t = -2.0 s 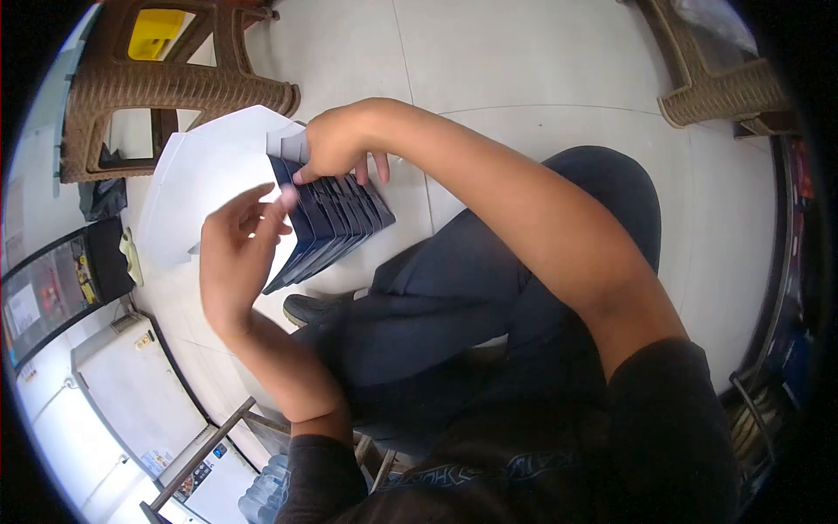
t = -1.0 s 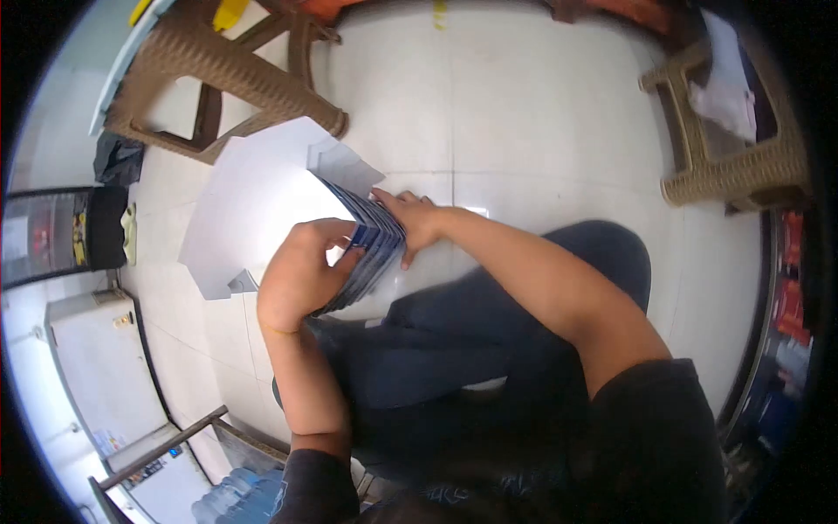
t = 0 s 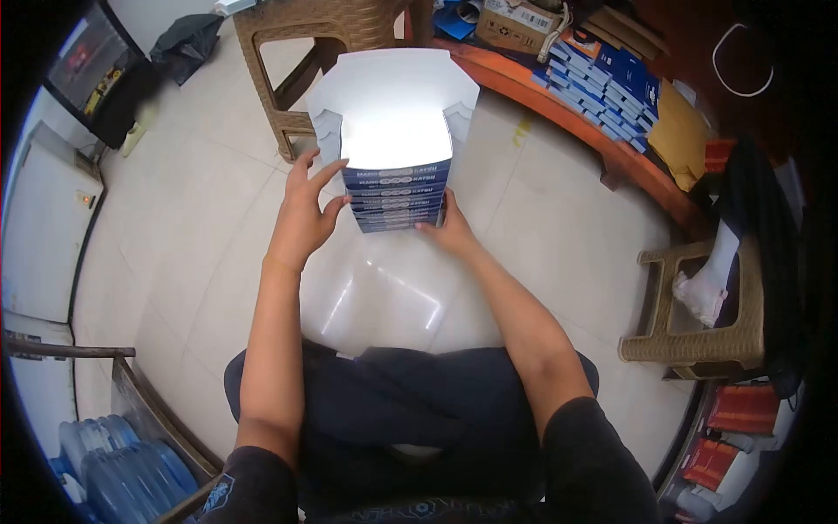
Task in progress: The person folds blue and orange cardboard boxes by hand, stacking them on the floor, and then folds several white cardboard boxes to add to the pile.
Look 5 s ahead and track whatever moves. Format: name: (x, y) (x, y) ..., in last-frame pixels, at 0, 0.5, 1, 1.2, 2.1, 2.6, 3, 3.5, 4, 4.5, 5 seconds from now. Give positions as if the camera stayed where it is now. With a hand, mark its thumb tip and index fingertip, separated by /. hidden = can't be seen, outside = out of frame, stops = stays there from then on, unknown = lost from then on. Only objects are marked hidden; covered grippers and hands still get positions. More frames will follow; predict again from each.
stack of open blue and white boxes: (395, 155) (394, 156) (379, 146) (344, 147) (270, 163) (275, 161) (277, 161) (280, 160) (281, 159) (268, 201) (268, 201)
bunch of blue and orange box blanks: hidden hidden hidden hidden hidden hidden hidden outside outside (254, 36) (409, 114)
left hand: (347, 192)/(341, 160) (350, 173)/(348, 166) (335, 166)/(322, 149) (274, 142)/(259, 121) (186, 155)/(189, 139) (190, 154)/(193, 139) (191, 153)/(194, 139) (195, 153)/(198, 140) (197, 153)/(200, 138) (293, 212)/(190, 149) (428, 241)/(417, 172)
right hand: (417, 226)/(442, 185) (417, 225)/(436, 190) (458, 213)/(465, 188) (462, 100)/(471, 90) outside outside outside outside outside (659, 241)/(636, 77) (512, 246)/(594, 155)

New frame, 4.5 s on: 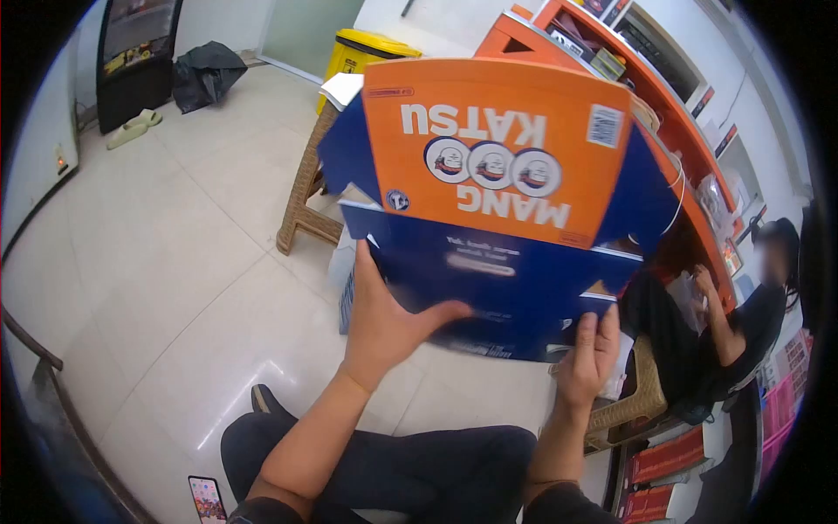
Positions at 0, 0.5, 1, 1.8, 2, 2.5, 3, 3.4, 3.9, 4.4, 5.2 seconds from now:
bunch of blue and orange box blanks: (487, 223) (487, 271) (525, 322) (514, 284) (474, 270) (479, 290) (500, 277) (496, 276) (488, 269) (482, 261) (497, 268)
left hand: (457, 307)/(365, 235) (493, 332)/(483, 300) (521, 384)/(513, 372) (482, 342)/(470, 329) (475, 332)/(475, 323) (462, 346)/(452, 306) (468, 319)/(455, 303) (468, 319)/(462, 314) (461, 315)/(454, 308) (441, 306)/(439, 295) (450, 312)/(442, 293)
right hand: (592, 317)/(590, 286) (523, 337)/(551, 298) (512, 343)/(540, 312) (514, 317)/(537, 295) (490, 336)/(513, 304) (508, 353)/(501, 334) (517, 338)/(511, 328) (510, 334)/(503, 320) (507, 332)/(502, 316) (510, 332)/(509, 307) (534, 344)/(532, 329)

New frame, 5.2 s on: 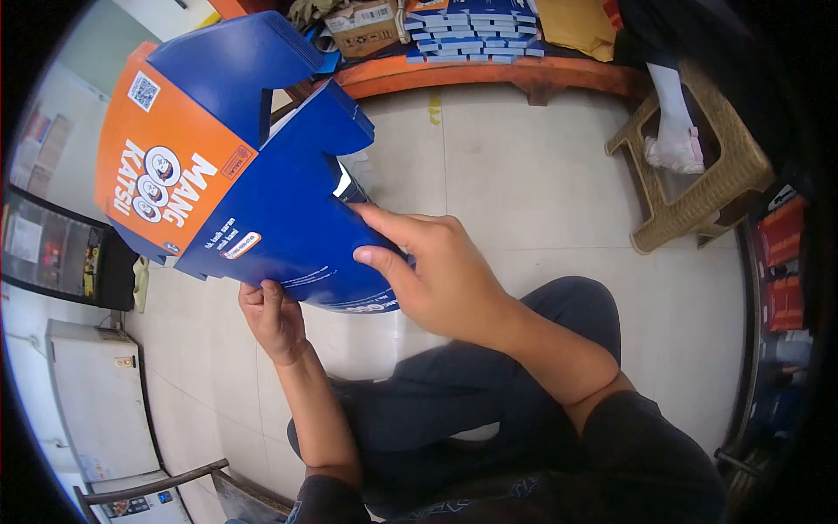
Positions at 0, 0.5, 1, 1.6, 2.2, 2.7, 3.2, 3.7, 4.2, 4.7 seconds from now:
bunch of blue and orange box blanks: (236, 210) (198, 304) (217, 417) (221, 439) (226, 442) (237, 450) (226, 441) (255, 237) (284, 248) (310, 247)
left hand: (262, 281)/(267, 251) (242, 307)/(258, 270) (219, 355)/(231, 340) (215, 371)/(223, 355) (203, 368)/(208, 351) (209, 359)/(213, 344) (195, 351)/(203, 334) (197, 297)/(245, 287) (225, 309)/(267, 315) (246, 308)/(292, 318)
right hand: (367, 250)/(360, 220) (329, 351)/(306, 310) (332, 453)/(311, 447) (333, 462)/(313, 454) (320, 435)/(295, 440) (334, 425)/(290, 432) (325, 407)/(272, 409) (359, 244)/(402, 156) (324, 269)/(385, 175) (346, 274)/(349, 198)

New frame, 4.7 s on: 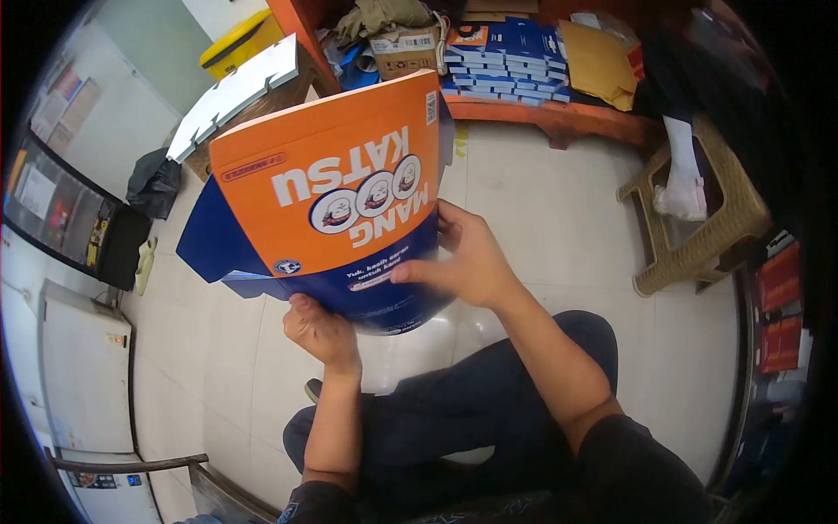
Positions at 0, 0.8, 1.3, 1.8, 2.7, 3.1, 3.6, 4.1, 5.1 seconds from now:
bunch of blue and orange box blanks: (360, 249) (360, 233) (347, 216) (314, 319) (361, 243) (360, 213) (431, 155) (431, 162) (295, 138)
left hand: (291, 295)/(326, 315) (294, 262)/(339, 265) (320, 266)/(338, 265) (309, 318)/(264, 253) (309, 280)/(296, 260) (289, 265)/(260, 235) (382, 285)/(309, 240) (397, 300)/(397, 293) (350, 293)/(347, 273)
right hand: (395, 277)/(401, 210) (409, 252)/(399, 229) (405, 271)/(403, 246) (366, 335)/(361, 322) (412, 246)/(401, 231) (421, 212)/(403, 210) (494, 166)/(469, 157) (498, 165)/(475, 157) (401, 275)/(408, 223)

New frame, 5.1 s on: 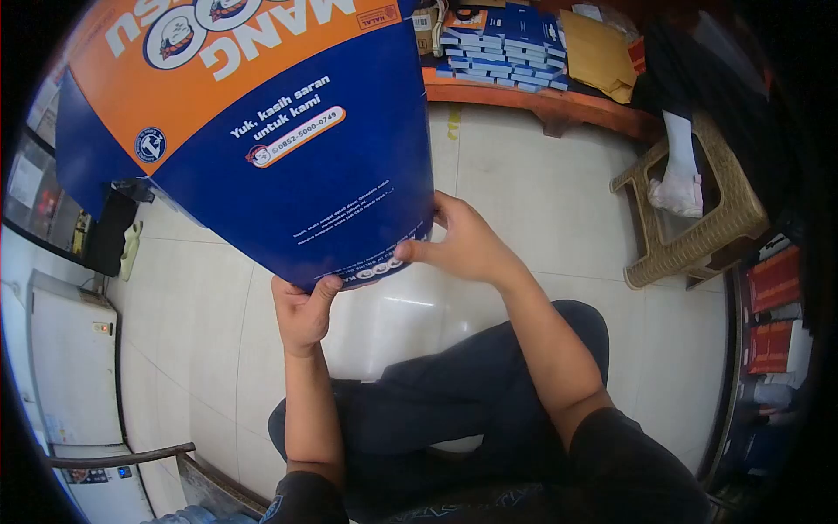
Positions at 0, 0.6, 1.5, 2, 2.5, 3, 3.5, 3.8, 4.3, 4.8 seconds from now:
bunch of blue and orange box blanks: (281, 111) (282, 114) (290, 115) (273, 107) (269, 251) (318, 290) (295, 261) (314, 245) (338, 240) (356, 246)
left hand: (336, 277)/(333, 255) (316, 280)/(312, 241) (317, 264)/(321, 245) (318, 259)/(322, 245) (193, 283)/(240, 227) (197, 293)/(248, 231) (187, 306)/(229, 238) (175, 306)/(208, 241) (232, 287)/(260, 240) (309, 267)/(319, 250)
right hand: (391, 258)/(398, 204) (389, 269)/(386, 223) (405, 218)/(391, 216) (407, 216)/(393, 212) (416, 223)/(376, 214) (431, 221)/(418, 218) (386, 274)/(383, 262) (416, 217)/(412, 190) (426, 206)/(430, 191) (424, 211)/(427, 190)

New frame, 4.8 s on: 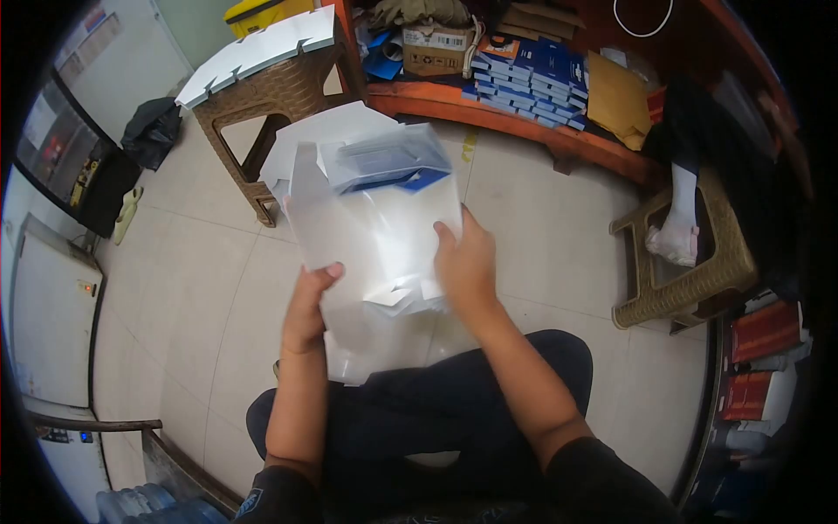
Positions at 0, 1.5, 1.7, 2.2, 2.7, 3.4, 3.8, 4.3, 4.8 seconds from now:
bunch of blue and orange box blanks: (373, 249) (425, 438) (425, 448) (432, 464) (431, 474) (419, 466) (427, 462) (433, 473) (434, 490)
left hand: (326, 262)/(335, 247) (356, 419)/(342, 397) (373, 374)/(348, 341) (362, 420)/(362, 399) (361, 451)/(380, 432) (345, 456)/(320, 417) (379, 459)/(375, 431) (383, 467)/(377, 450) (376, 494)/(391, 482)
right hand: (442, 226)/(447, 207) (477, 358)/(473, 348) (471, 368)/(463, 353) (474, 389)/(463, 375) (485, 413)/(463, 399) (513, 384)/(510, 372) (485, 434)/(488, 399) (490, 445)/(483, 430) (492, 496)/(475, 490)

